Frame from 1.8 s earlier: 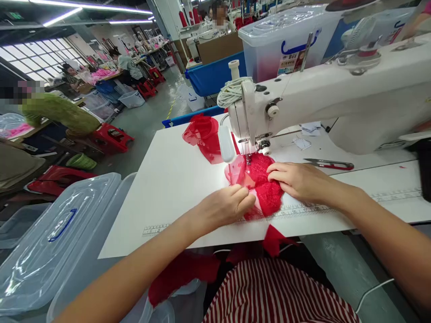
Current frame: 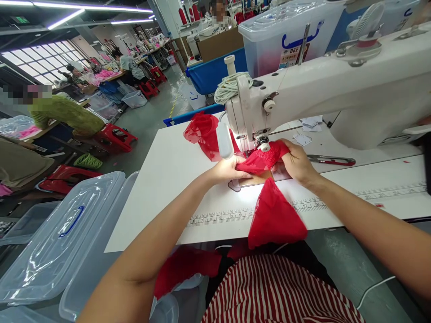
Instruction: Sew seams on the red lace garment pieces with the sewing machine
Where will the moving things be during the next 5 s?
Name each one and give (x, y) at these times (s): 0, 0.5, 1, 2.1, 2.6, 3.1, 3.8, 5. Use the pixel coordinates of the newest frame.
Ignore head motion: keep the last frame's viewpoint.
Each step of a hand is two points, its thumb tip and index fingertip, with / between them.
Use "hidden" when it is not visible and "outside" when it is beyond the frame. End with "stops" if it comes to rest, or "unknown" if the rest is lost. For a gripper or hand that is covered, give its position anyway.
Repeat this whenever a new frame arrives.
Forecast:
red lace and mesh cup piece: (261, 159) (263, 157) (261, 165) (257, 181) (255, 182) (255, 181) stops
red lace and mesh cup piece: (274, 218) (277, 217) (277, 217) (263, 222) stops
left hand: (253, 177)/(247, 175) (247, 171)/(244, 174) (244, 172)/(243, 181) (241, 178)/(252, 172) (236, 178)/(249, 172) (236, 177)/(249, 170) (232, 172)/(247, 166) (235, 172)/(247, 166)
right hand: (270, 148)/(272, 152) (272, 145)/(274, 152) (273, 159)/(268, 159) (271, 172)/(255, 171) (276, 176)/(261, 174) (275, 175)/(263, 175) (268, 168)/(261, 171) (272, 168)/(259, 170)

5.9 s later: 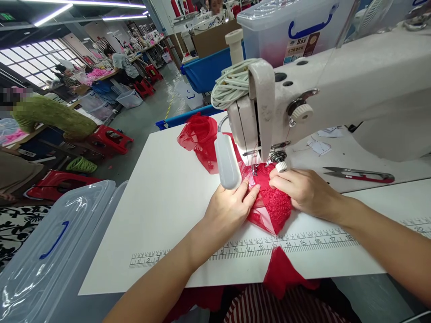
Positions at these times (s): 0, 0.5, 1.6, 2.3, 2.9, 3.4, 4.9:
red lace and mesh cup piece: (267, 200) (269, 199) (266, 177) (275, 176) (271, 185) (268, 193) (274, 176)
red lace and mesh cup piece: (283, 273) (283, 273) (292, 259) (304, 262) (303, 261) (296, 264) (304, 253)
left hand: (241, 192)/(256, 187) (241, 193)/(257, 185) (252, 170)/(250, 181) (256, 184)/(250, 190) (253, 188)/(255, 192) (256, 198)/(261, 189) (251, 181)/(252, 183)
right hand: (293, 182)/(278, 192) (285, 180)/(282, 195) (291, 188)/(275, 179) (291, 170)/(284, 169) (288, 182)/(282, 186) (289, 189)/(281, 202) (280, 179)/(295, 189)

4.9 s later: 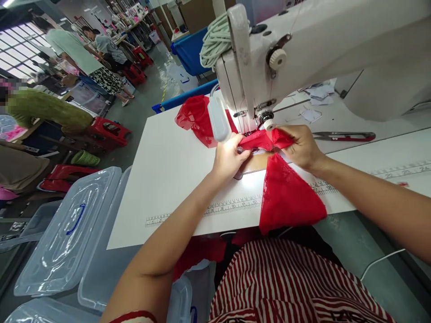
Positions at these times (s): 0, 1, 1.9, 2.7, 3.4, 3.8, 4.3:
red lace and mesh cup piece: (264, 140) (263, 142) (262, 155) (260, 158) (257, 157) stops
red lace and mesh cup piece: (286, 197) (286, 197) (281, 207) stops
left hand: (245, 150)/(245, 150) (253, 146)/(251, 154) (246, 152)/(250, 156) (263, 184)/(252, 155) (261, 180)/(250, 155) (260, 175)/(250, 152) (264, 178)/(249, 150)
right hand: (267, 140)/(281, 148) (268, 143)/(277, 151) (271, 153)/(265, 163) (279, 160)/(261, 158) (277, 157)/(262, 155) (275, 155)/(263, 155) (268, 153)/(255, 151)

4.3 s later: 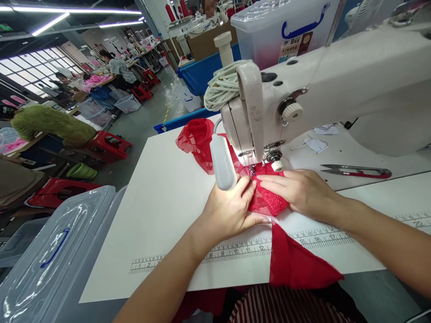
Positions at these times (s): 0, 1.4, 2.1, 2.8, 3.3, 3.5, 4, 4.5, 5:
red lace and mesh cup piece: (264, 189) (261, 186) (260, 177) (259, 178) stops
red lace and mesh cup piece: (298, 261) (298, 261) (286, 255) stops
left hand: (275, 223)/(255, 182) (274, 216)/(255, 180) (239, 186)/(254, 181) (255, 192)/(259, 199) (251, 193)/(254, 202) (251, 194)/(253, 205) (256, 194)/(250, 208) (273, 215)/(264, 214) (285, 231)/(262, 197)
right hand: (276, 187)/(262, 184) (284, 185)/(261, 180) (271, 188)/(265, 191) (267, 193)/(263, 192) (287, 186)/(271, 189) (292, 182)/(275, 186) (273, 195)/(269, 184) (288, 185)/(280, 197) (287, 185)/(283, 198)

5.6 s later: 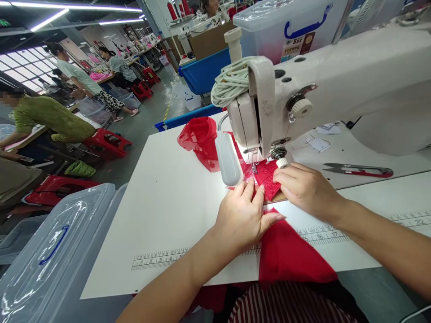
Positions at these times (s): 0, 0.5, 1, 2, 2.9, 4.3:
red lace and mesh cup piece: (259, 176) (257, 172) (255, 172) (251, 165) (249, 163) (215, 157)
red lace and mesh cup piece: (290, 251) (290, 251) (290, 251) (288, 241) (288, 242) (270, 209)
red lace and mesh cup piece: (199, 140) (199, 140) (199, 140) (199, 140) (199, 140) (172, 131)
left hand: (281, 215)/(261, 187) (282, 219)/(258, 180) (292, 228)/(261, 188) (284, 216)/(259, 182) (284, 219)/(260, 182) (198, 133)/(196, 133)
right hand: (283, 180)/(281, 191) (286, 177)/(271, 181) (284, 176)/(269, 177) (274, 186)/(260, 182) (276, 183)/(261, 180) (271, 176)/(262, 167)

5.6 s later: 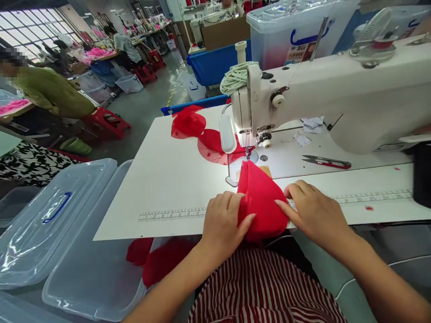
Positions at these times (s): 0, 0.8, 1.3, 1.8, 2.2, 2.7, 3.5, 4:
red lace and mesh cup piece: (261, 203) (255, 199) (251, 189) (262, 198) (266, 201) (265, 197) (254, 204) (255, 202)
chain of red fabric pieces: (167, 258) (167, 258) (165, 255) (261, 258) (253, 252) (224, 247) stops
left hand: (246, 210)/(242, 200) (281, 224)/(288, 232) (241, 183)/(273, 182) (251, 199)/(261, 205) (253, 201)/(261, 200) (262, 237)/(258, 256) (261, 178)/(248, 183) (253, 178)/(244, 179)
right hand: (281, 198)/(291, 202) (254, 193)/(253, 185) (234, 277)/(228, 285) (340, 276)/(319, 250) (295, 217)/(266, 226) (273, 191)/(271, 171) (258, 191)/(257, 180) (265, 177)/(267, 174)

